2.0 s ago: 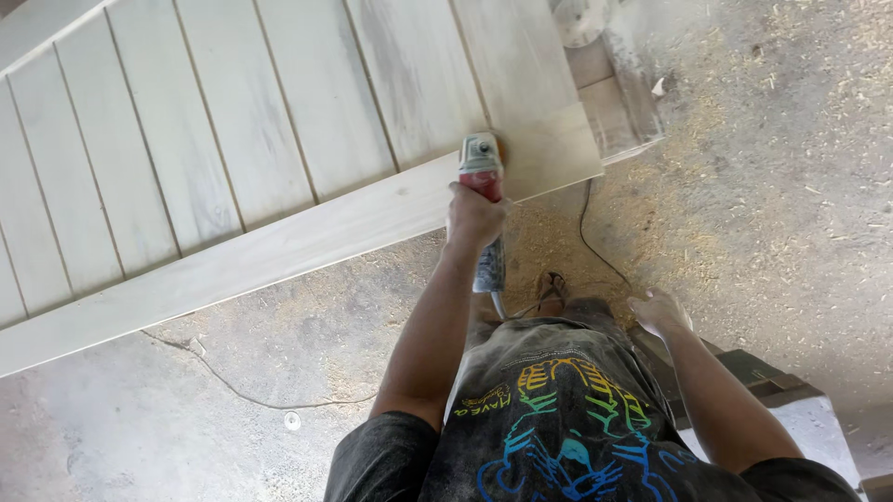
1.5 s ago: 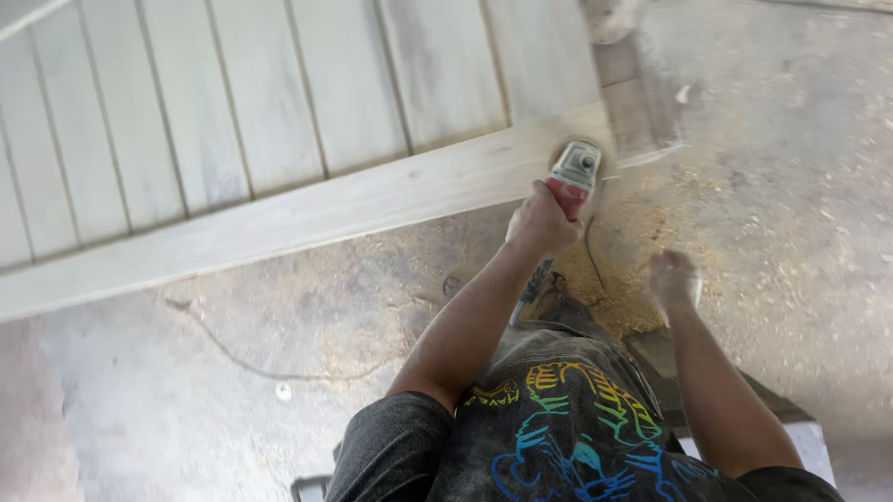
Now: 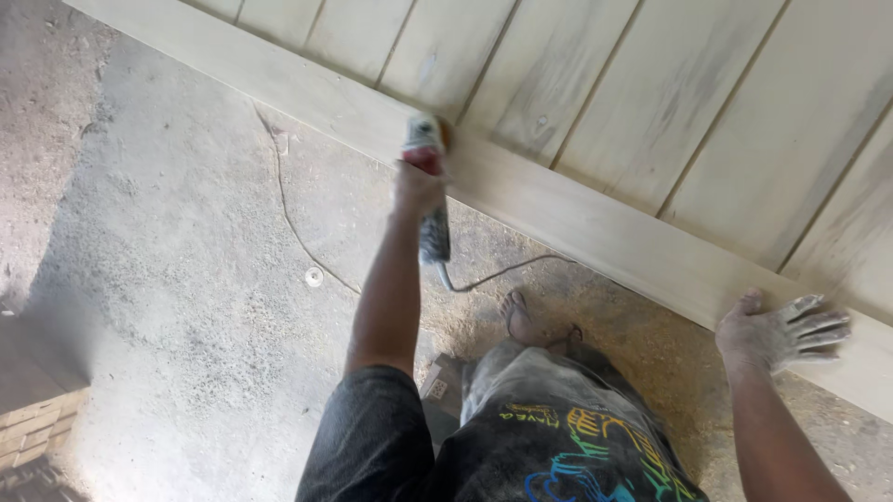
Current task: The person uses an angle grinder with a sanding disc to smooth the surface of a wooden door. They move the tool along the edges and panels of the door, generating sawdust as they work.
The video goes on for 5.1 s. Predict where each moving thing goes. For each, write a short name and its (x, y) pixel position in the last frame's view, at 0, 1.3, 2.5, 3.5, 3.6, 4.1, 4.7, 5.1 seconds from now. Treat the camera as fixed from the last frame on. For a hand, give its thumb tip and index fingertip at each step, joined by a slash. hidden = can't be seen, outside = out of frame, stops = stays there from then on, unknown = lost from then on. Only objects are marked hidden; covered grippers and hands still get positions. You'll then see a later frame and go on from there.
red and grey angle grinder: (427, 181) (239, 79) (227, 112) (280, 91) (195, 20) (200, 92) (205, 162) (208, 210)
black power cord: (516, 265) (516, 265) (516, 265) (352, 240) (390, 261) (522, 404) outside (467, 367)
left hand: (450, 174)/(423, 158) (252, 70)/(226, 69) (240, 116)/(215, 103) (290, 146)/(304, 130) (286, 127)/(299, 112) unknown
right hand: (755, 284)/(827, 295) (514, 179)/(568, 157) (509, 178)/(556, 163) (340, 256)/(348, 247) (408, 294)/(416, 282) outside outside (604, 427)/(613, 428)

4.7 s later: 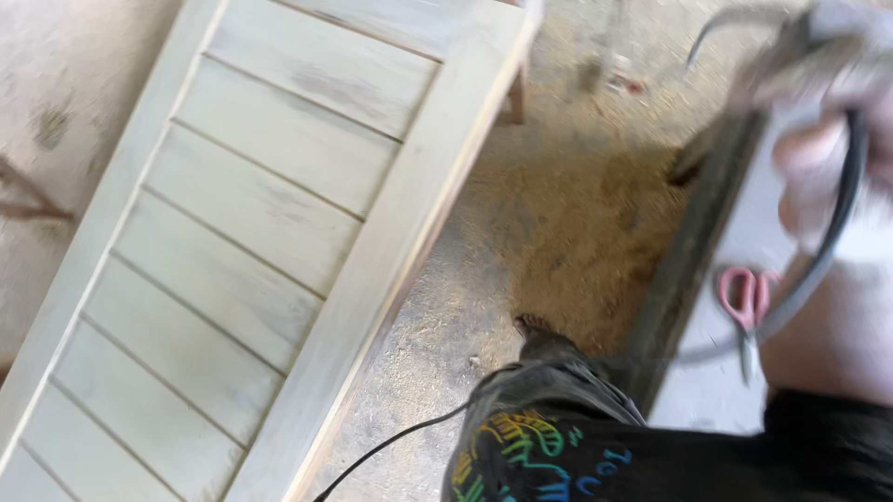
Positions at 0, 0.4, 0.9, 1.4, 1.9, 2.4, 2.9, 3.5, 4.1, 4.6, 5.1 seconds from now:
black power cord: (670, 363) (555, 325) outside stops
left hand: (216, 500)/(216, 487) outside outside outside outside outside outside outside outside outside outside
right hand: (779, 49)/(764, 56) (532, 248)/(536, 240) (411, 431)/(397, 398) outside/(258, 477) outside outside outside outside outside outside outside

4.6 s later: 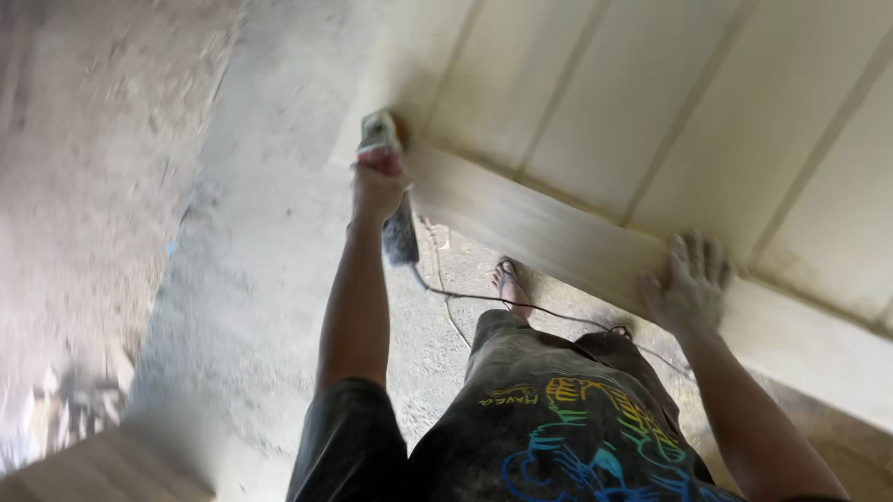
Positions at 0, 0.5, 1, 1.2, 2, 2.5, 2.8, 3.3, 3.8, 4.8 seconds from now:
red and grey angle grinder: (386, 181) (638, 314) outside outside (629, 326) (885, 321) outside outside outside outside
black power cord: (544, 310) (544, 310) (544, 310) (544, 310) (602, 406) outside (888, 488) outside outside (729, 380)
left hand: (410, 175)/(393, 163) (669, 327)/(620, 282) outside outside (656, 325)/(634, 293) outside outside outside outside outside
right hand: (645, 277)/(679, 241) (732, 383)/(748, 352) outside outside (654, 472)/(643, 454) outside outside outside outside outside

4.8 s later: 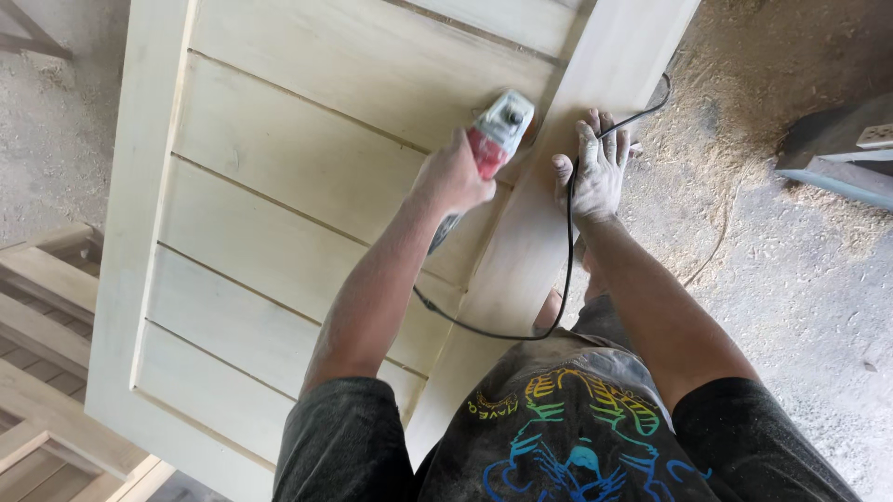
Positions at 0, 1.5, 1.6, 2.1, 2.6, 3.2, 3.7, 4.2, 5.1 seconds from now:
red and grey angle grinder: (479, 162) (341, 97) (387, 104) (504, 125) (509, 96) (536, 26) (502, 101) (367, 139) (294, 126)
black power cord: (562, 307) (542, 277) (559, 268) (577, 272) (565, 268) (561, 250) (566, 229) (524, 278) (507, 267)
left hand: (487, 182)/(462, 139) (368, 98)/(346, 90) (409, 106)/(371, 90) (518, 136)/(483, 99) (521, 112)/(492, 64) (548, 54)/(518, 9) (511, 114)/(482, 78) (384, 149)/(345, 123) (309, 125)/(273, 118)
right hand: (556, 154)/(583, 121) (545, 154)/(573, 122) (545, 155)/(572, 122) (549, 161)/(575, 131) (548, 155)/(575, 122) (548, 163)/(575, 126) (549, 157)/(572, 120) (506, 152)/(534, 111) (492, 159)/(512, 125)

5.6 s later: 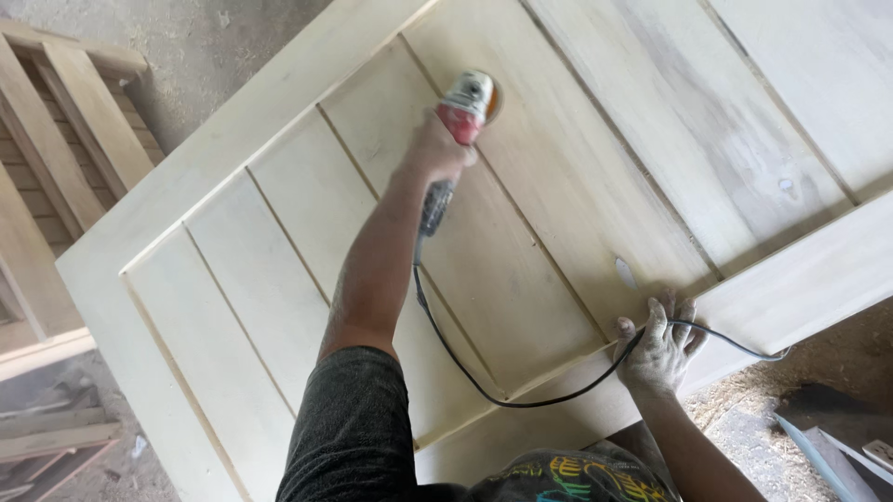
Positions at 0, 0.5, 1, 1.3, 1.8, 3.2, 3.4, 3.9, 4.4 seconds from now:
red and grey angle grinder: (453, 142) (504, 203) (542, 210) (480, 95) (504, 323) (519, 380) (478, 413) (483, 391) (485, 313)
black power cord: (572, 397) (581, 424) (584, 426) (578, 388) (592, 477) outside (559, 497) (568, 490) (571, 492)
left hand: (471, 160)/(439, 121) (520, 217)/(488, 181) (552, 227)/(529, 183) (508, 116)/(478, 88) (512, 342)/(493, 296) (517, 405)/(512, 357) (486, 432)/(474, 383) (490, 409)/(469, 356) (499, 337)/(474, 296)
right hand: (622, 322)/(653, 303) (625, 317)/(655, 298) (627, 320)/(657, 299) (629, 323)/(659, 303) (638, 360)/(662, 327) (610, 386)/(637, 362) (604, 378)/(639, 355) stops

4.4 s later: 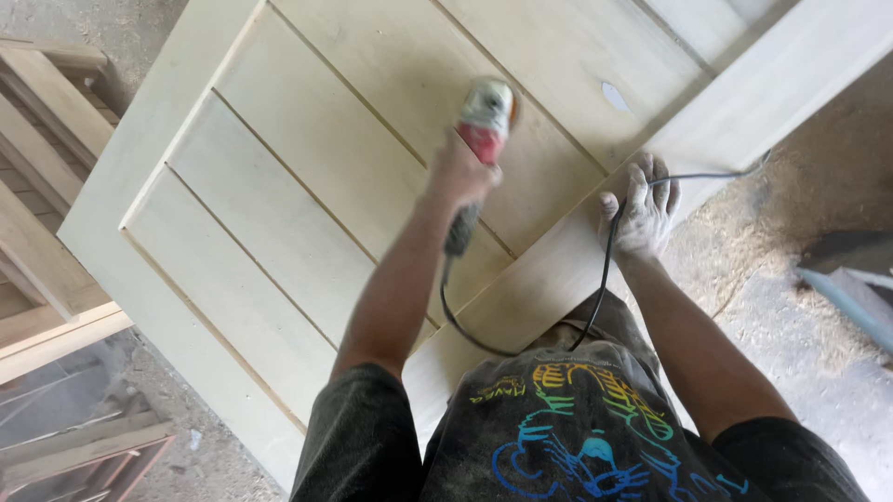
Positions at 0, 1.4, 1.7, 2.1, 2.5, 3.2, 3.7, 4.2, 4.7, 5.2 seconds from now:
red and grey angle grinder: (476, 158) (471, 181) (406, 110) (333, 20) (422, 125) (372, 113) (298, 144) (415, 272) (446, 299) (394, 346)
black power cord: (593, 315) (609, 214) (608, 218) (549, 276) (565, 290) (535, 296) (522, 293) (509, 390) (492, 394) (473, 370)
left hand: (494, 177)/(462, 145) (476, 179)/(438, 140) (425, 112)/(388, 84) (353, 22)/(325, 13) (436, 139)/(400, 107) (384, 120)/(350, 96) (315, 140)/(280, 126) (428, 287)/(401, 247) (447, 323)/(437, 276) (402, 366)/(387, 324)
right hand: (603, 195)/(633, 167) (597, 199)/(626, 165) (596, 203)/(625, 172) (592, 201)/(621, 169) (585, 195)/(615, 166) (582, 191)/(609, 166) (586, 195)/(607, 166) (553, 282)/(586, 263) (534, 302)/(575, 283) (519, 300)/(556, 277)

